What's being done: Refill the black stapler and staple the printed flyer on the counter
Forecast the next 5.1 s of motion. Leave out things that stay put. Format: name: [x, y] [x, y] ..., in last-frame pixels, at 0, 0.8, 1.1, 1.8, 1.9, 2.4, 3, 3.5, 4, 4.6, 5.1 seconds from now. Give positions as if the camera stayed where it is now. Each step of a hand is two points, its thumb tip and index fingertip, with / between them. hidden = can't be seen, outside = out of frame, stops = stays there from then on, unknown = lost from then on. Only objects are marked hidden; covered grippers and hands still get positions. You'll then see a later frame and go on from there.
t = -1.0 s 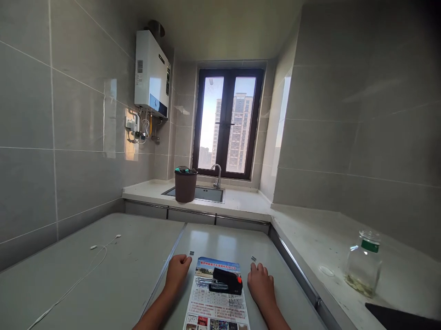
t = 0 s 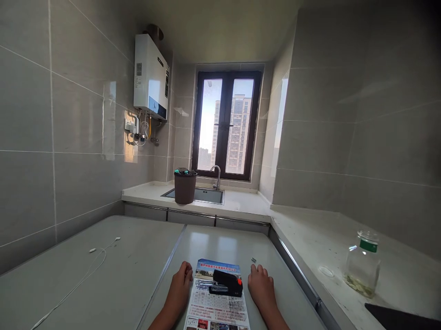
black stapler: [227, 283] [227, 283] [225, 283] [224, 287] [223, 287] [224, 287] [230, 283] [220, 298] [220, 297] [219, 298] [245, 268]
left hand: [191, 269]/[192, 274] [201, 276]/[204, 273] [201, 283]/[203, 280] [204, 290]/[206, 288] [204, 290]/[205, 287] [204, 290]/[206, 288] [200, 289]/[204, 285] [203, 301]/[204, 297] [202, 299]/[203, 298] [202, 298]/[204, 294] [210, 305]/[210, 278]
right hand: [255, 274]/[252, 272] [252, 273]/[249, 272] [228, 276]/[230, 274] [226, 293]/[221, 279] [226, 292]/[222, 278] [227, 291]/[222, 278] [231, 285]/[228, 273] [219, 301]/[217, 287] [220, 301]/[218, 287] [220, 300]/[218, 285] [246, 271]/[247, 263]

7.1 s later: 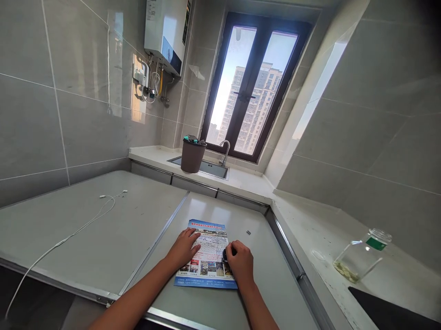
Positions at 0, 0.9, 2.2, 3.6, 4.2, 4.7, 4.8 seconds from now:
black stapler: [227, 256] [227, 256] [226, 256] [230, 255] [249, 254] [205, 237] [202, 237]
left hand: [197, 245]/[200, 234] [197, 246]/[200, 234] [197, 247]/[200, 235] [196, 247]/[200, 235] [197, 252]/[201, 244] [185, 228]/[188, 231] [182, 228]/[186, 230]
right hand: [231, 243]/[230, 254] [229, 245]/[229, 254] [229, 246]/[228, 255] [234, 240]/[233, 257] [262, 242]/[255, 249] [215, 221]/[212, 230] [212, 221]/[208, 229]

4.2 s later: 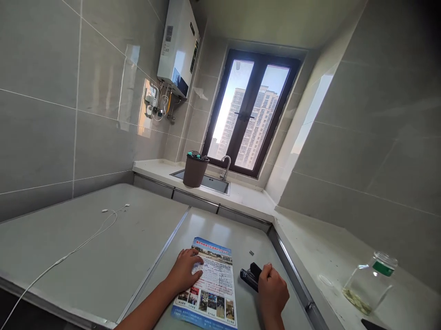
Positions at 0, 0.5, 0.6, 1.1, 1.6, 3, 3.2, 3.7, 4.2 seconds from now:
black stapler: [254, 278] [204, 258] [200, 258] [210, 265] hidden [267, 285] stops
printed flyer: [208, 281] [208, 281] [208, 281] [217, 285] hidden [267, 300] stops
left hand: [199, 273]/[203, 265] [187, 247]/[190, 250] [185, 247]/[188, 249] [185, 248]/[188, 252] [182, 254]/[189, 255] [191, 256]/[184, 259] stops
right hand: [267, 264]/[260, 272] [218, 239]/[215, 250] [215, 239]/[211, 248] [225, 250]/[222, 260] unknown

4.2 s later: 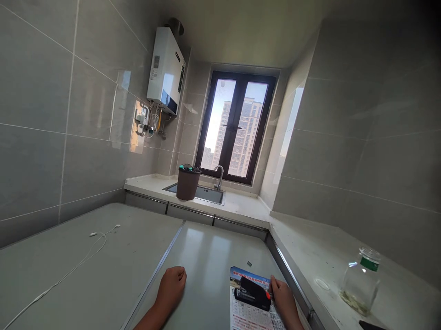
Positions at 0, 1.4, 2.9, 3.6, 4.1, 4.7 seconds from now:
black stapler: [253, 293] [253, 293] [253, 293] [253, 293] [184, 272] [208, 270]
printed flyer: [254, 311] [254, 311] [254, 311] [254, 311] [254, 311] [211, 304]
left hand: [184, 274]/[177, 279] [183, 272]/[174, 277] [160, 260]/[154, 270] [160, 259]/[154, 270] [161, 261]/[155, 272] [187, 273]/[179, 284]
right hand: [269, 274]/[273, 293] [242, 271]/[240, 262] [270, 282]/[269, 292] [270, 281]/[269, 293] [194, 280]/[198, 269] [211, 282]/[212, 275]

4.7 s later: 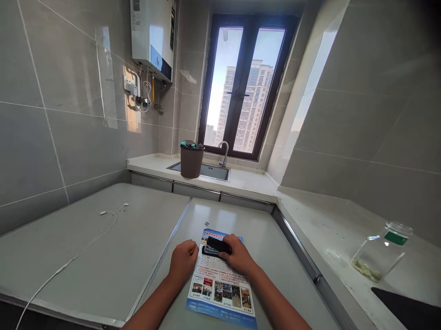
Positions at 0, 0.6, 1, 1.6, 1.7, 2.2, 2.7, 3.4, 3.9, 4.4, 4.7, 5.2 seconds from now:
black stapler: [218, 248] [229, 236] [226, 244] [228, 242] [227, 242] [227, 241] [230, 237] [231, 241] stops
left hand: [196, 246]/[190, 256] [215, 259]/[217, 237] [211, 251]/[217, 241] [212, 247]/[217, 240] [212, 247]/[217, 241] [212, 241]/[215, 239] [211, 225]/[216, 228] [214, 228]/[215, 236] [220, 249]/[223, 245] [223, 253]/[225, 243] [219, 239]/[214, 247] [211, 229]/[214, 231]
right hand: [221, 253]/[221, 247] [231, 238]/[231, 236] [232, 249]/[227, 242] [242, 237]/[242, 247] [241, 236]/[244, 249] [227, 245]/[228, 237] [233, 244]/[225, 236] [228, 245]/[229, 237] [225, 252]/[219, 242] [231, 245]/[228, 238] [255, 230]/[254, 231] [253, 228]/[252, 231]

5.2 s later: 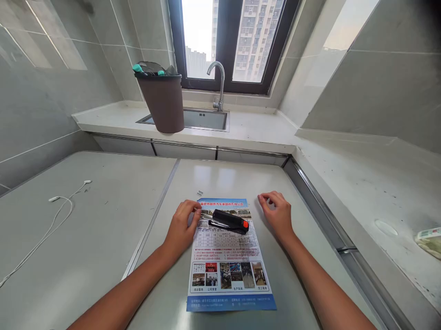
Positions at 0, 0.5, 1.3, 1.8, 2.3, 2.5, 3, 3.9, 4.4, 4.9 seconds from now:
black stapler: [229, 222] [229, 222] [229, 222] [229, 221] [229, 221] [229, 221] [227, 221] [232, 222] [228, 229] [262, 202]
strip of staples: [200, 192] [199, 192] [202, 204] hidden hidden hidden hidden hidden hidden hidden
left hand: [199, 211]/[204, 212] [193, 196]/[202, 190] [199, 207]/[204, 205] [205, 216]/[215, 211] [206, 214]/[209, 213] [209, 220]/[212, 219] [209, 217]/[210, 216] [203, 223]/[206, 222] [210, 223]/[212, 217] [195, 203]/[195, 205]
right hand: [260, 198]/[258, 200] [248, 209]/[241, 208] [232, 231]/[227, 214] [231, 227]/[225, 213] [231, 226]/[225, 214] [231, 227]/[226, 215] [232, 227]/[226, 215] [235, 227]/[228, 216] [230, 231]/[226, 222] [265, 203]/[264, 196]

